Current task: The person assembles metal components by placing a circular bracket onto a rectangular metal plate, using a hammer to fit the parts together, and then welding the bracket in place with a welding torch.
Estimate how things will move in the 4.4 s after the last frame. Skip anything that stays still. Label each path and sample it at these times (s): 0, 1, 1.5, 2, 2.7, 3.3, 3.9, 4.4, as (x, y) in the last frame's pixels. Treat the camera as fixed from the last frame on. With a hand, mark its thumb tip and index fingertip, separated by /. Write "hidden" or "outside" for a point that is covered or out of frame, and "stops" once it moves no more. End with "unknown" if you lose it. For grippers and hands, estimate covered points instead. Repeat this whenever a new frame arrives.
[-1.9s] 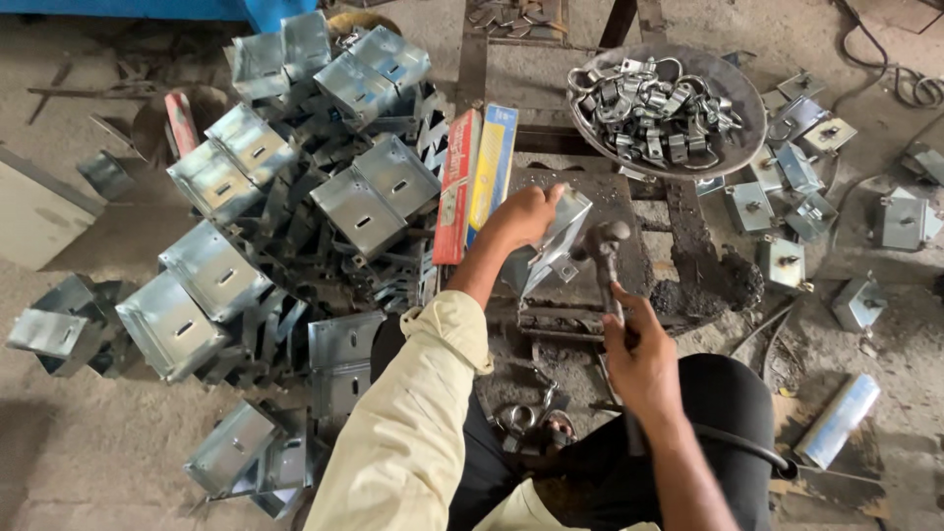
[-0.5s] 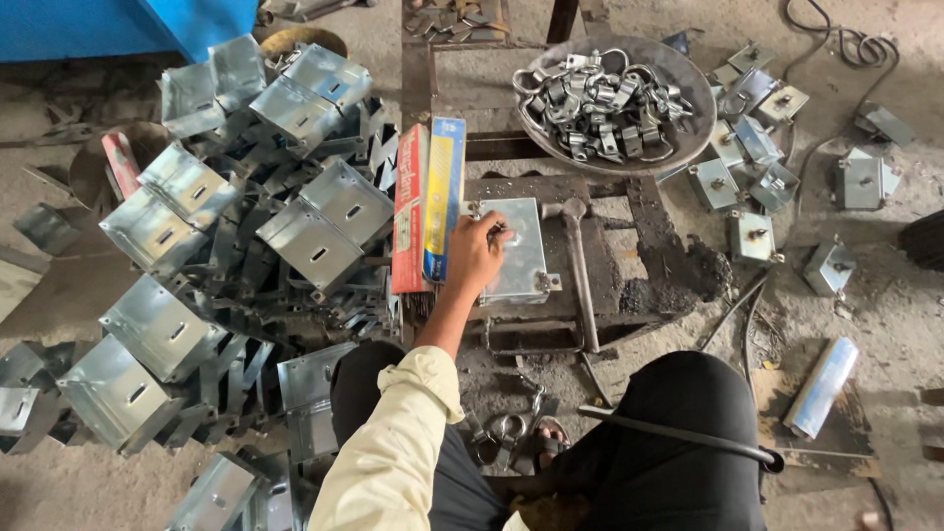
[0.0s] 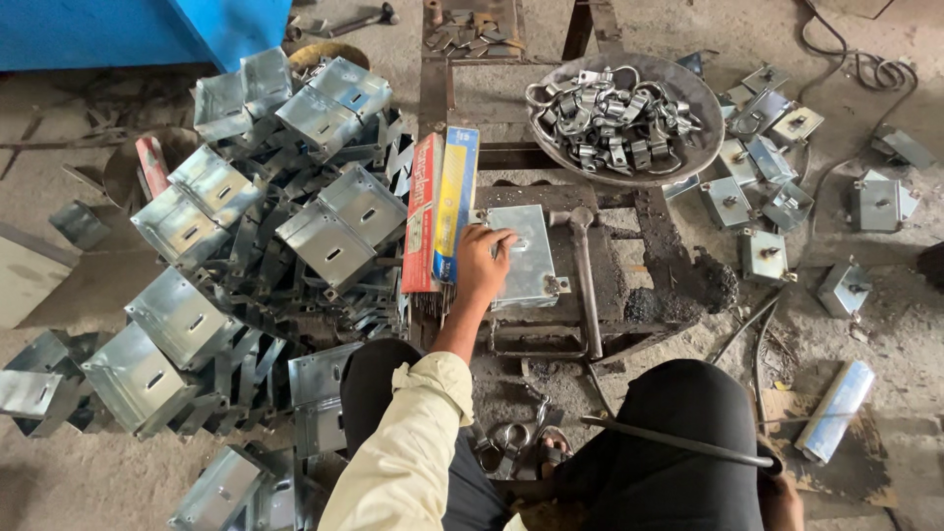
welding electrode holder: hidden (671, 394) (644, 389) (636, 390) stops
right hand: (770, 446)/(757, 437) (620, 406)/(689, 382) (600, 413)/(662, 376) (596, 415)/(652, 369) (597, 413)/(646, 370) stops

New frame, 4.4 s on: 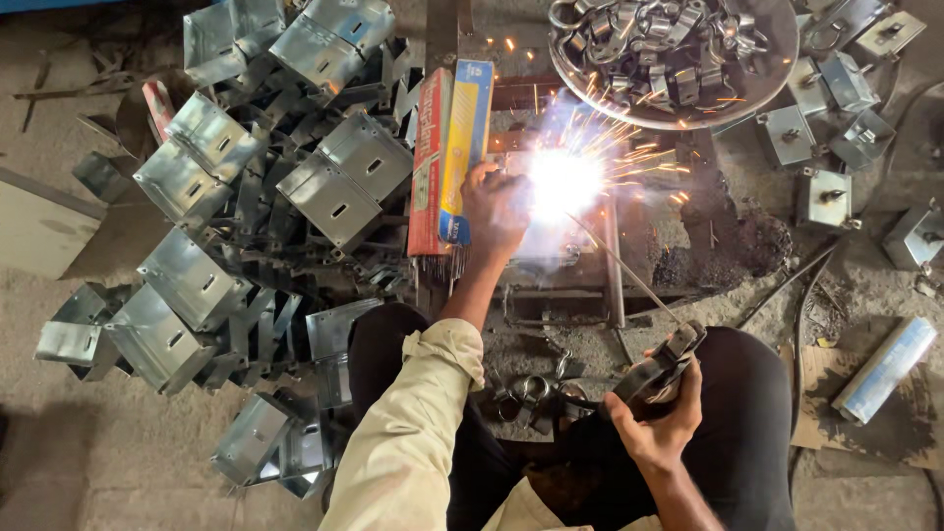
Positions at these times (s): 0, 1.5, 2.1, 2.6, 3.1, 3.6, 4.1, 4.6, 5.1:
rectangular metal plate with ring bracket: (540, 207) (544, 205) (558, 172) (569, 296) (566, 284) (574, 289) (573, 214) (557, 199) (554, 217)
welding electrode holder: (658, 369) hidden hidden hidden hidden hidden hidden hidden outside
left hand: (527, 193)/(529, 184) (537, 189)/(519, 171) (587, 233)/(508, 191) (491, 316)/(569, 317) (496, 348)/(553, 325) (502, 344)/(566, 327) (529, 274)/(504, 179) (503, 229)/(480, 168) (516, 296)/(506, 264)
right hand: (609, 395)/(670, 345) (806, 463)/(784, 471) (794, 397)/(781, 385) (587, 387)/(605, 345) (553, 366)/(555, 323) (554, 364)/(554, 320) (868, 467)/(867, 461) (780, 442)/(764, 440) outside

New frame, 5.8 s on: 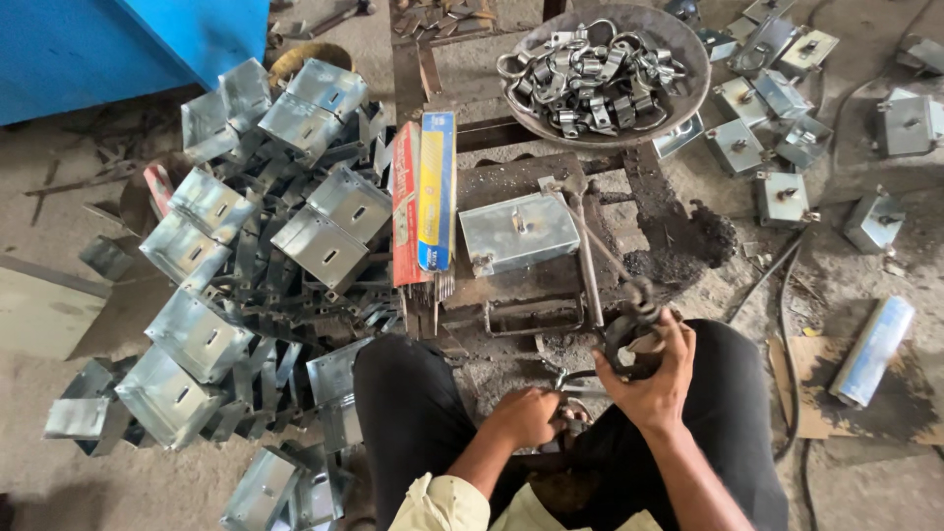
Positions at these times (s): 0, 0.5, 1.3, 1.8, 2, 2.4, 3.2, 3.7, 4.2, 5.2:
welding electrode holder: (634, 332) (672, 341) (661, 327) (666, 324) (669, 323) (677, 320) (680, 320) (544, 403) (518, 389) (488, 375)
left hand: (560, 427)/(546, 419) (561, 430)/(558, 409) (556, 435)/(556, 411) (556, 436)/(555, 409) (554, 437)/(553, 412) (553, 438)/(550, 414) (554, 438)/(552, 415) (560, 426)/(561, 406) (568, 416)/(570, 399) (570, 418)/(571, 403)
right hand: (601, 352)/(665, 318) (625, 364)/(702, 322) (621, 366)/(689, 319) (626, 359)/(691, 316) (634, 357)/(691, 312) (648, 353)/(689, 308) (664, 345)/(694, 308) (526, 439)/(562, 379) (512, 423)/(517, 374) (506, 422)/(488, 368)

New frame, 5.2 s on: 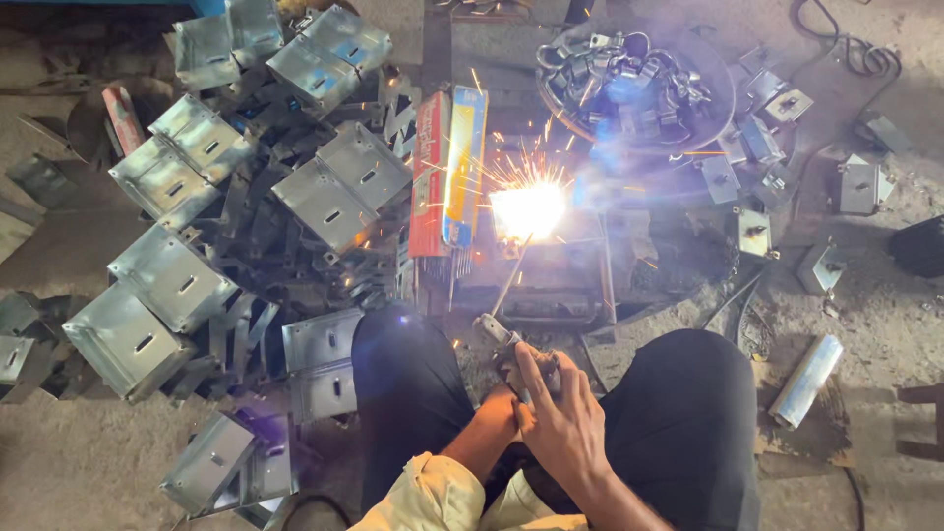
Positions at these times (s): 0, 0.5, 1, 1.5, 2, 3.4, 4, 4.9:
rectangular metal plate with ring bracket: (546, 214) (546, 214) (546, 214) (546, 214) (546, 214) (835, 12) hidden hidden
welding electrode holder: (513, 354) (510, 353) (513, 348) (513, 377) (858, 401) hidden hidden hidden
left hand: (550, 413)/(551, 399) (553, 413)/(552, 396) (553, 414)/(551, 395) (556, 416)/(552, 395) (520, 319)/(509, 275) (663, 92)/(673, 82) (285, 392)/(267, 391) (351, 430)/(349, 424)
right hand: (520, 403)/(522, 346) (520, 403)/(526, 344) (519, 401)/(528, 339) (528, 404)/(523, 366) (870, 420)/(837, 398) (627, 385)/(616, 393) (604, 371)/(594, 369) (521, 379)/(522, 369)

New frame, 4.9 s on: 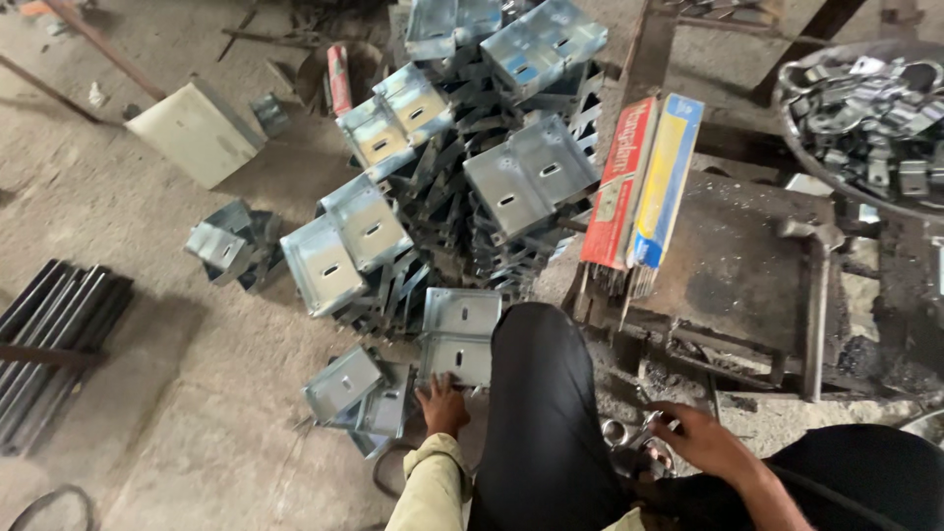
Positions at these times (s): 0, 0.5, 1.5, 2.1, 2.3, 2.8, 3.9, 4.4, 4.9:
slotted rectangular metal plate: (456, 360) (429, 350) (698, 355) (721, 377) (717, 380) (717, 380) (717, 380) (709, 350) (738, 349)
circular ring bracket: hidden hidden hidden hidden (923, 180) (943, 213) (758, 496) (749, 498) (776, 446)
blue and yellow electrode box: (662, 180) (662, 180) (662, 180) (662, 180) (662, 180) (662, 180) (685, 190) (666, 188) (666, 188)
red electrode box: (619, 183) (619, 183) (619, 183) (619, 183) (619, 183) (619, 183) (648, 170) (626, 185) (626, 185)
left hand: (458, 409)/(457, 402) (397, 337)/(387, 336) (722, 408)/(733, 398) (697, 346)/(691, 327) (660, 338)/(655, 316) (676, 330)/(683, 323) (656, 272)/(623, 248) (689, 327)/(666, 287) (721, 423)/(707, 440)
right hand: (652, 425)/(651, 413) (651, 430)/(652, 414) (865, 395)/(858, 388) (864, 195)/(902, 178) (877, 211)/(899, 197) outside (815, 451)/(811, 433) (816, 458)/(814, 442) (846, 464)/(853, 450)

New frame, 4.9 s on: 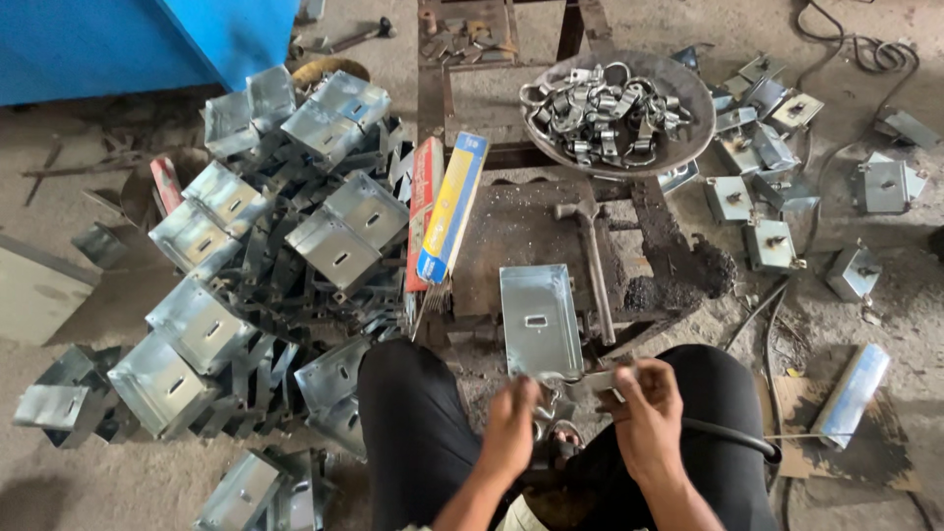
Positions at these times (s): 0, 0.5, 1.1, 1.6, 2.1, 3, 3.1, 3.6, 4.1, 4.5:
hammer: (594, 263) (594, 263) (594, 263) (604, 304) (650, 377) (675, 348) (654, 348) (596, 304) (567, 298) (564, 303)
slotted rectangular metal plate: (540, 322) (540, 322) (531, 322) (535, 317) (532, 321) (528, 306) (527, 281) (506, 244) (515, 249) (519, 252)
circular ring bracket: (578, 386) (554, 390) (529, 319) (535, 328) (535, 329) (524, 311) hidden hidden hidden hidden
left hand: (533, 385)/(536, 405) (571, 393)/(541, 375) (541, 369)/(548, 346) (538, 378)/(541, 361) (559, 383)/(549, 358) (567, 347)/(537, 335) (558, 292)/(533, 299) (512, 187)/(499, 221) (520, 190)/(505, 225) (523, 196)/(509, 236)
right hand: (624, 379)/(629, 365) (577, 400)/(579, 386) (564, 315)/(567, 297) (608, 356)/(608, 341) (637, 412)/(641, 384) (644, 385)/(670, 348) (634, 387)/(654, 352) (581, 345)/(604, 304) (564, 333)/(580, 301) (560, 339)/(576, 308)

